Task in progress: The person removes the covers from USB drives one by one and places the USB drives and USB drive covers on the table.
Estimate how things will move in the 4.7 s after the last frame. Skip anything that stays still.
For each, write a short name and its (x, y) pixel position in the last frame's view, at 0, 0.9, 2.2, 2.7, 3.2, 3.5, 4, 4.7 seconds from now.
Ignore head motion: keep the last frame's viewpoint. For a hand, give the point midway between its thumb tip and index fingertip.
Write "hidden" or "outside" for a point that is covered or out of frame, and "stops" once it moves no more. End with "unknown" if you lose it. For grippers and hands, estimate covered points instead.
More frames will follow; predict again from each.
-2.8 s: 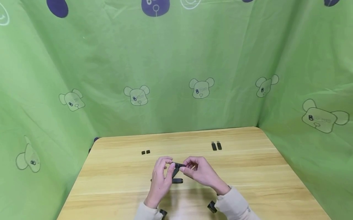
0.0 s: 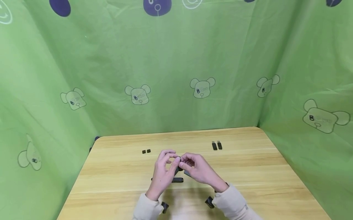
black USB drive: (180, 167) (183, 174) (209, 144) (208, 148) stops
black USB drive cover: (179, 159) (152, 144) (165, 154) (164, 155) (162, 155) (160, 153) (156, 152) (156, 145)
left hand: (188, 158) (163, 143) (173, 153) (173, 154) (171, 154) (169, 153) (164, 151) (164, 145)
right hand: (187, 163) (189, 170) (216, 142) (216, 146) (218, 145) (218, 146) (218, 145) (222, 135)

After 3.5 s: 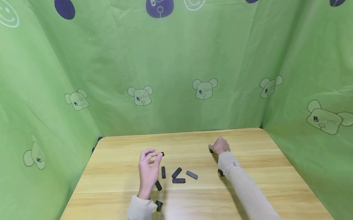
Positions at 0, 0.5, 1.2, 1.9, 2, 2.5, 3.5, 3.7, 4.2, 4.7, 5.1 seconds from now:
black USB drive cover: (162, 154) (158, 152) (159, 145) (159, 145) (159, 146) (160, 149) (159, 151) stops
left hand: (171, 153) (166, 152) (166, 146) (167, 144) (167, 145) (167, 149) (165, 144) (166, 140) (169, 145) (168, 153) (171, 159)
right hand: (220, 147) (220, 146) (224, 136) (212, 147) (212, 149) (211, 158) (211, 162) (211, 161) (209, 159) (208, 160) (206, 164)

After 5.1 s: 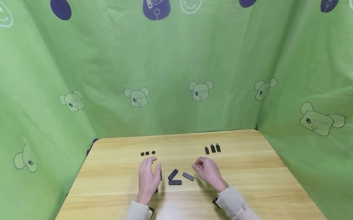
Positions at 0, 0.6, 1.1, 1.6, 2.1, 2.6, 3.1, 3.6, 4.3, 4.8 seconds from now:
gray USB drive: (189, 177) (188, 177) (188, 176) (188, 175) (188, 172) (187, 160) (185, 158) (178, 164) stops
gray USB drive cover: (184, 174) (184, 174) (184, 174) (184, 173) (185, 168) (184, 156) (183, 153) (175, 158) stops
left hand: (167, 160) (169, 165) (170, 166) (169, 166) (170, 165) (172, 163) (179, 160) (185, 159) stops
right hand: (202, 165) (201, 172) (198, 174) (198, 175) (196, 173) (196, 163) (193, 162) (186, 168) stops

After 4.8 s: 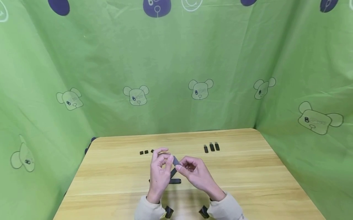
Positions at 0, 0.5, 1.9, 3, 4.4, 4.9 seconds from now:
gray USB drive: (177, 163) (181, 165) (201, 141) (199, 151) stops
gray USB drive cover: (173, 158) (148, 146) (157, 158) (158, 161) (155, 153) (158, 149)
left hand: (183, 157) (159, 146) (166, 156) (167, 159) (164, 151) (167, 148)
right hand: (185, 167) (191, 169) (211, 144) (207, 154) stops

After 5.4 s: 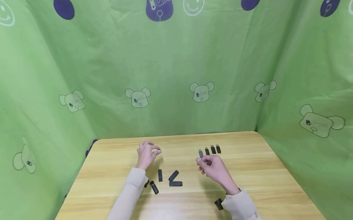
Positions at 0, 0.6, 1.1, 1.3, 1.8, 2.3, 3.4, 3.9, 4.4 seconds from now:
left hand: (170, 150) (170, 151) (171, 153) (171, 152) (170, 150) (168, 144) (163, 165) (162, 169) (161, 171)
right hand: (206, 163) (201, 169) (203, 171) (203, 172) (204, 174) (206, 173) (200, 177) (190, 181) (186, 183)

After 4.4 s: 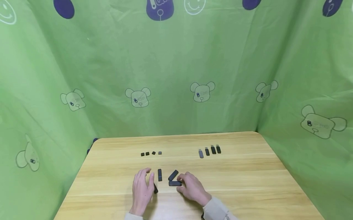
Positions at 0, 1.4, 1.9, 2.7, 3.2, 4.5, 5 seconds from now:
black USB drive: (175, 183) (184, 169) (188, 162) (189, 161) (186, 162) stops
left hand: (160, 170) (164, 169) (167, 166) (179, 160) (187, 162) (185, 161) (190, 155)
right hand: (186, 183) (194, 170) (198, 162) (198, 158) (197, 157) (193, 162) (190, 167)

